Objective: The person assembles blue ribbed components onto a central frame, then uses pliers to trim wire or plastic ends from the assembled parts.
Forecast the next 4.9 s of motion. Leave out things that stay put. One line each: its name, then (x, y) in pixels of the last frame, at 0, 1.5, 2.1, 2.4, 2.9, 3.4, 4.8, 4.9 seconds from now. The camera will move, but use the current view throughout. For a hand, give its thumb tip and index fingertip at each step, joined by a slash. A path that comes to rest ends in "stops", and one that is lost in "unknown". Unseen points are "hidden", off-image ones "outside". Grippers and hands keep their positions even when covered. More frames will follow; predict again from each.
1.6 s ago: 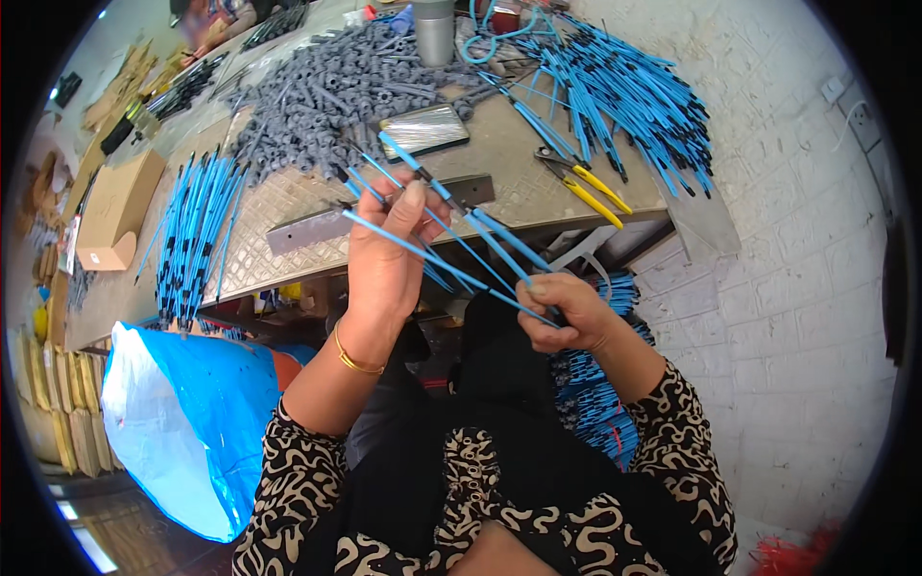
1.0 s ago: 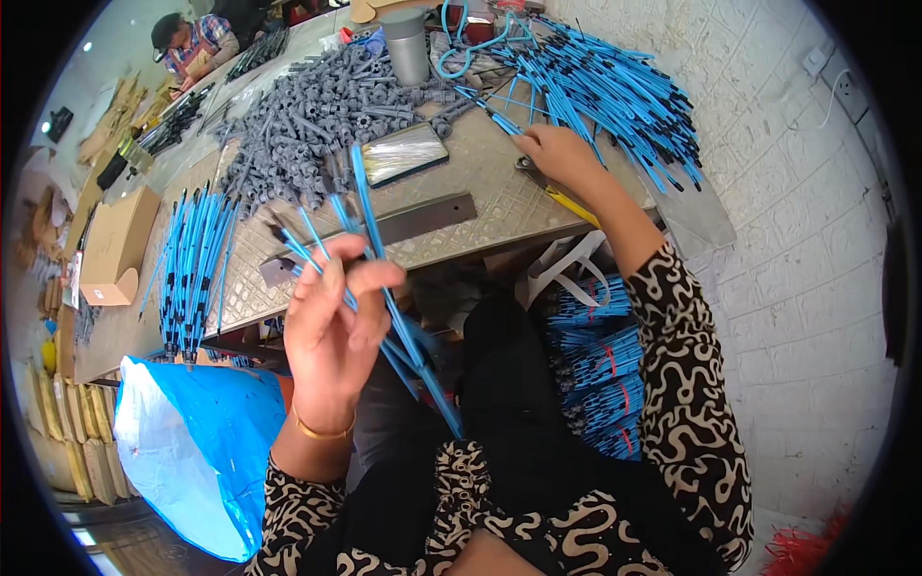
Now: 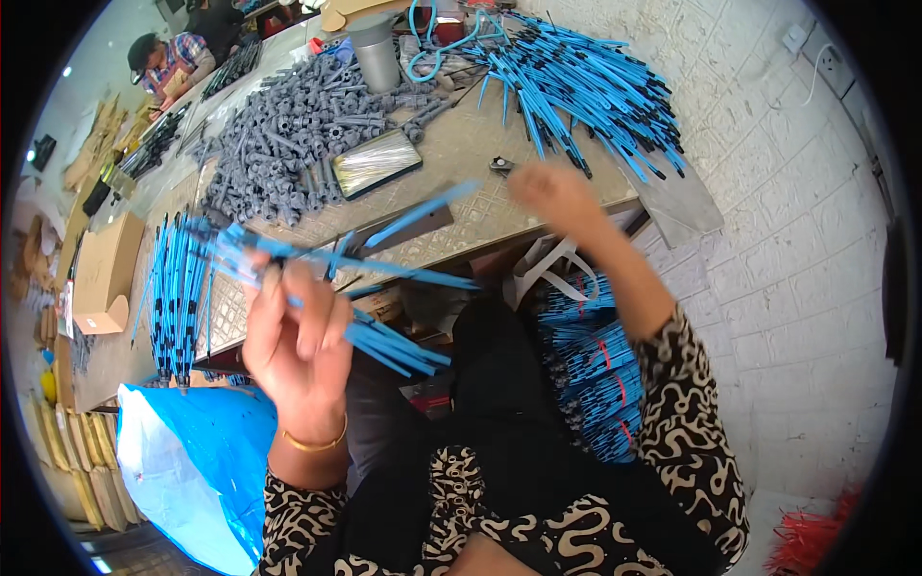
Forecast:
bundle of blue umbrella ribs: (324, 314) (309, 304) (450, 266) (458, 258) (488, 259) (461, 257) (338, 343) (337, 345)
few blue umbrella ribs: hidden (560, 196) (560, 196) (560, 196) (560, 196) (560, 196) (421, 278) (411, 291)
blue folding umbrella rib: hidden (562, 145) (574, 126) (622, 150) (540, 181) (524, 234) hidden hidden
left hand: (258, 282)/(267, 259) (303, 278)/(310, 249) (465, 191)/(455, 183) (481, 182)/(470, 181) (496, 176)/(489, 177) (458, 202)/(451, 203) (326, 299)/(329, 279) (316, 300)/(319, 283)
right hand: (513, 199)/(515, 193) (584, 180)/(589, 164) (583, 160)/(592, 148) (621, 186)/(628, 175) (564, 222)/(561, 209) (586, 297)/(569, 283) (516, 329)/(514, 315) (507, 340)/(500, 326)

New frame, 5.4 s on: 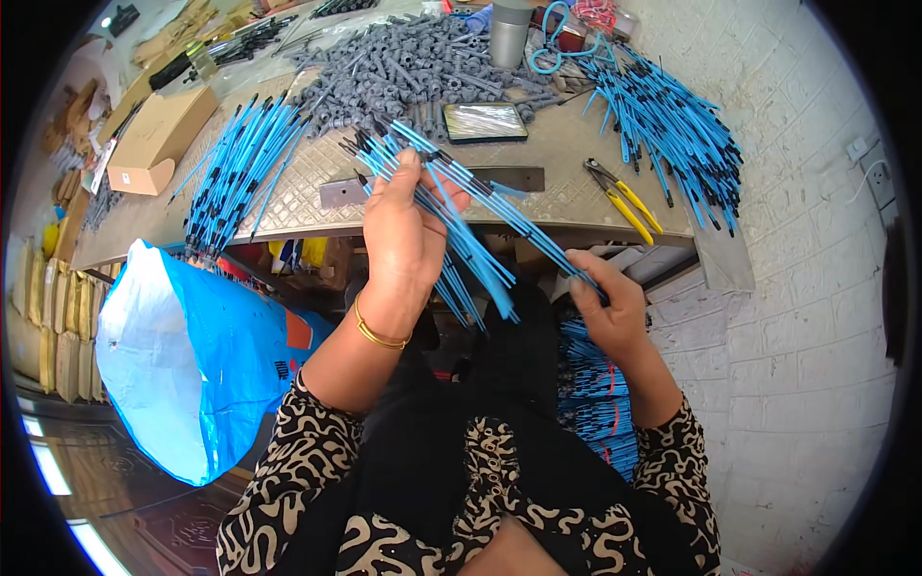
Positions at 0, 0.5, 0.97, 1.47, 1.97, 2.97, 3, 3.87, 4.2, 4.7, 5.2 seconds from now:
bundle of blue umbrella ribs: (432, 219) (456, 222) (497, 210) (553, 138) (479, 169) (383, 176) (384, 177) (465, 189) (402, 183) (381, 189) (374, 184)
few blue umbrella ribs: (497, 202) (515, 216) (558, 215) (562, 168) hidden hidden hidden hidden hidden hidden hidden
blue folding umbrella rib: hidden hidden hidden hidden (646, 98) (443, 170) (443, 173) hidden hidden hidden hidden
blue folding umbrella rib: hidden hidden hidden hidden hidden (556, 113) (556, 113) (585, 117) (561, 84) (436, 170) (433, 200)
left hand: (409, 159)/(417, 159) (411, 139)/(433, 137) (477, 154)/(477, 148) (521, 128)/(541, 117) (490, 185)/(507, 183) (392, 136)/(373, 130) (391, 136)/(371, 131) (453, 190)/(472, 173) (415, 158)/(420, 143) (337, 150)/(366, 150) (383, 161)/(373, 155)
right hand: (576, 279)/(575, 257) (564, 293)/(570, 279) (615, 309)/(618, 302) (643, 138)/(640, 140) (651, 117)/(655, 122) (501, 251)/(511, 248) (501, 252)/(510, 248) (610, 144)/(613, 148) (589, 166)/(599, 169) (473, 275)/(482, 266) (474, 282)/(476, 275)

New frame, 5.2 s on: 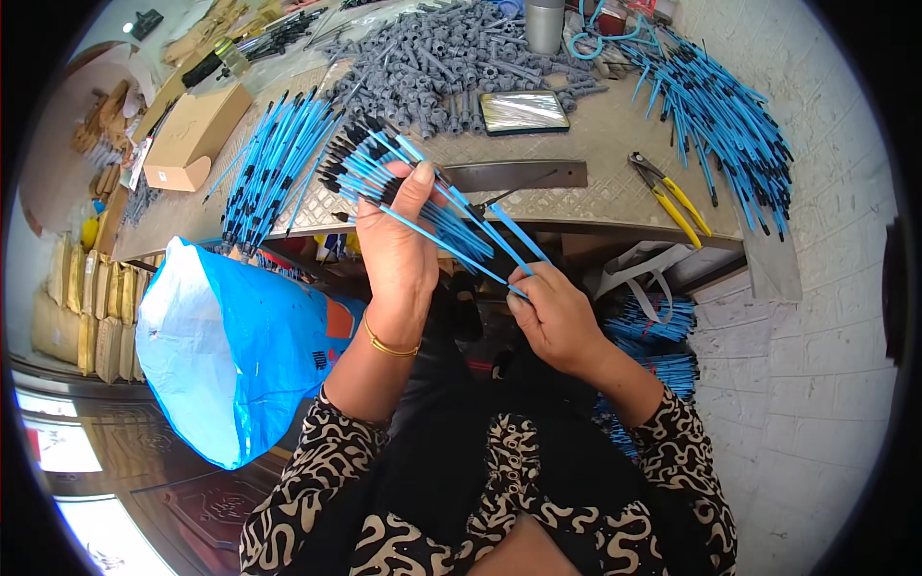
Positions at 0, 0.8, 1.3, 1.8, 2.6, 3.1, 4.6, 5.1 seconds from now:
bundle of blue umbrella ribs: (411, 199) (430, 210) (369, 300) (405, 322) (377, 350) (344, 312) (349, 329) (371, 342)
left hand: (420, 173)/(409, 166) (426, 215)/(428, 186) (320, 295)/(349, 273) (393, 343)/(405, 296) (335, 319)/(352, 317) (340, 311)/(366, 304) (304, 350)/(356, 340) (303, 373)/(361, 375)
right hand: (519, 300)/(522, 292) (525, 296)/(512, 273) (478, 309)/(465, 232) (437, 302)/(406, 272) (454, 308)/(430, 286) (497, 295)/(457, 265) (485, 347)/(476, 266) (451, 270)/(401, 286)

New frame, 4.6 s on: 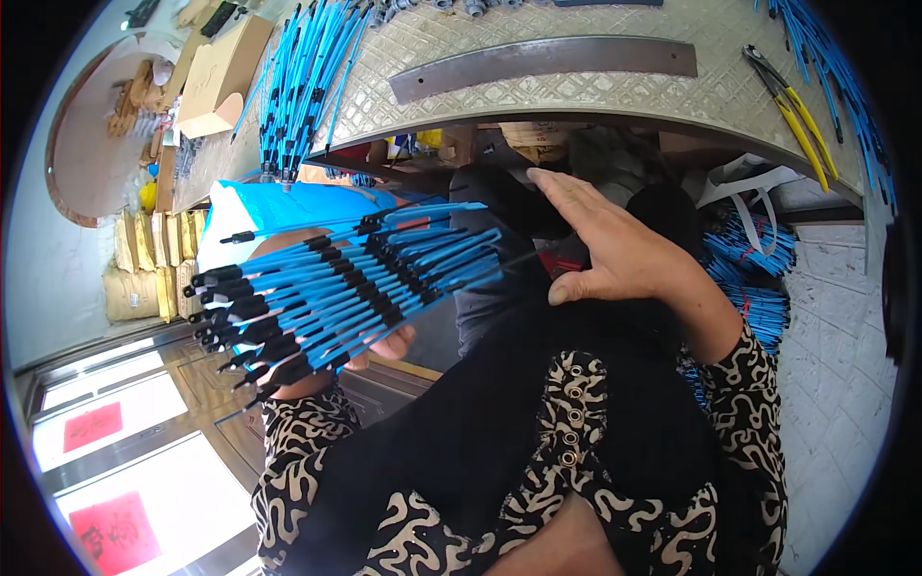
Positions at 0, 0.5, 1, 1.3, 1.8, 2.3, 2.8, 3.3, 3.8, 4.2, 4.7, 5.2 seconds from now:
bundle of blue umbrella ribs: (346, 288) (370, 309) (344, 281) (369, 296) (440, 46) (448, 35) (448, 47) (474, 65) (484, 65) (482, 61) (482, 56) (492, 65)
thin metal wire: hidden hidden hidden hidden hidden hidden outside outside outside outside outside (486, 8)
left hand: (293, 320)/(351, 307) (285, 357)/(344, 369) (303, 355)/(367, 383) (330, 388)/(397, 398) (471, 75)/(493, 55) (475, 49)/(495, 33) (476, 48)/(493, 35) (507, 71)/(522, 53) (517, 74)/(532, 57) (520, 78)/(534, 59) (522, 74)/(536, 54) (533, 86)/(547, 65)
right hand: (549, 295)/(542, 173) (490, 192)/(433, 207) (536, 339)/(493, 226) (535, 306)/(447, 210) outside outside outside outside (547, 6)/outside (539, 0)/outside outside (535, 5)/outside

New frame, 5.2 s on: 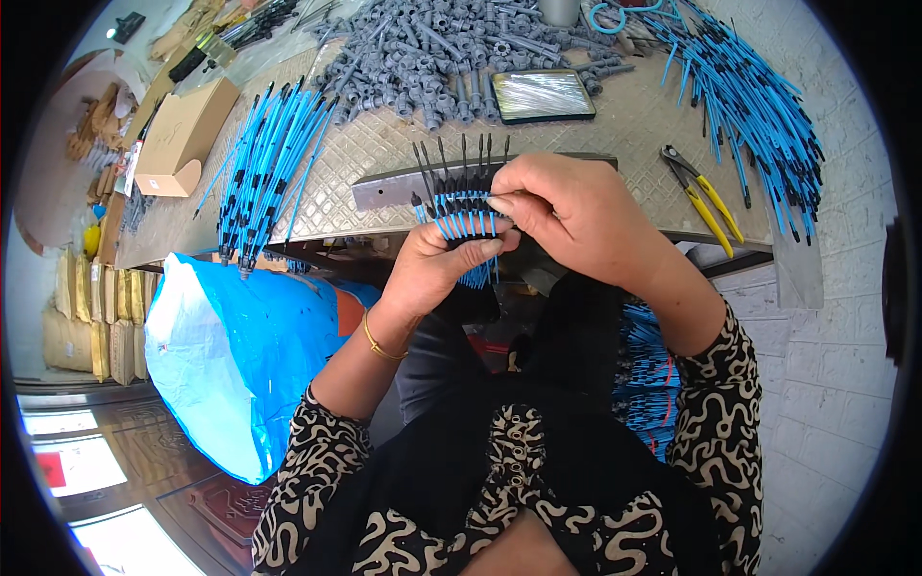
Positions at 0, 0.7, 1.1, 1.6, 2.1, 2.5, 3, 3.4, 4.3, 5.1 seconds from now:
bundle of blue umbrella ribs: (464, 226) (472, 227) (466, 227) (467, 200) (460, 198) (452, 216) (474, 216) (476, 219) (485, 219) (482, 226)
thin metal wire: (475, 199) (481, 203) (467, 208) (440, 180) (444, 170) (432, 188) (453, 196) (465, 209) (477, 221) (481, 233)
thin metal wire: hidden hidden hidden hidden hidden (507, 107) (525, 176) (522, 184) (502, 184) (494, 198)
left hand: (494, 247)/(506, 227) (501, 251)/(516, 234) (508, 250)/(519, 238) (496, 226)/(506, 212) (487, 223)/(500, 211) (480, 238)/(493, 224) (500, 241)/(513, 227) (508, 249)/(521, 235) (512, 252)/(527, 240) (511, 260)/(523, 249)
right hand: (511, 199)/(504, 186) (515, 208)/(510, 193) (501, 215)/(489, 195) (511, 84)/(517, 76) (533, 74)/(541, 73) (526, 114)/(520, 112) (559, 184)/(540, 170) (561, 191)/(542, 179) (532, 198)/(507, 168) (517, 198)/(497, 180)

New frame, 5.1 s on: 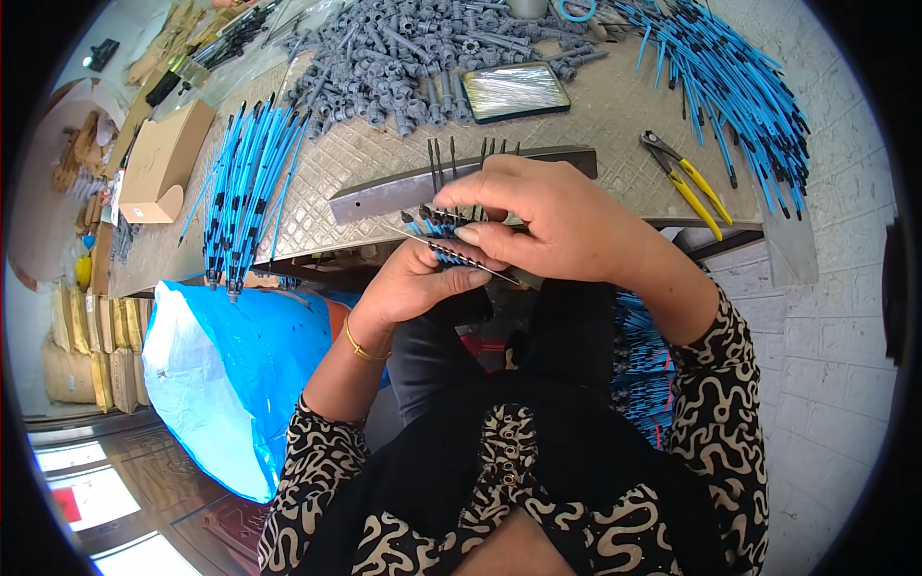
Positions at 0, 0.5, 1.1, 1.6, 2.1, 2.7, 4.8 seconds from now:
bundle of blue umbrella ribs: (449, 245) (453, 247) (461, 242) (467, 255) (450, 246) (430, 230) hidden
thin metal wire: (449, 252) (458, 254) (452, 239) (463, 249) (416, 229) (415, 214) hidden
thin metal wire: (454, 220) (454, 221) (450, 194) (438, 213) (396, 198) (413, 189) hidden
left hand: (482, 277)/(494, 265) (488, 280)/(505, 265) (491, 271)/(504, 254) (498, 279)/(511, 255) (469, 262)/(484, 250) (455, 255)/(468, 242) unknown
right hand: (478, 219)/(455, 202) (484, 233)/(455, 209) (489, 211)/(451, 185) (477, 216)/(454, 207) (410, 207)/(402, 193) (507, 73)/(512, 76) (539, 80)/(541, 74)

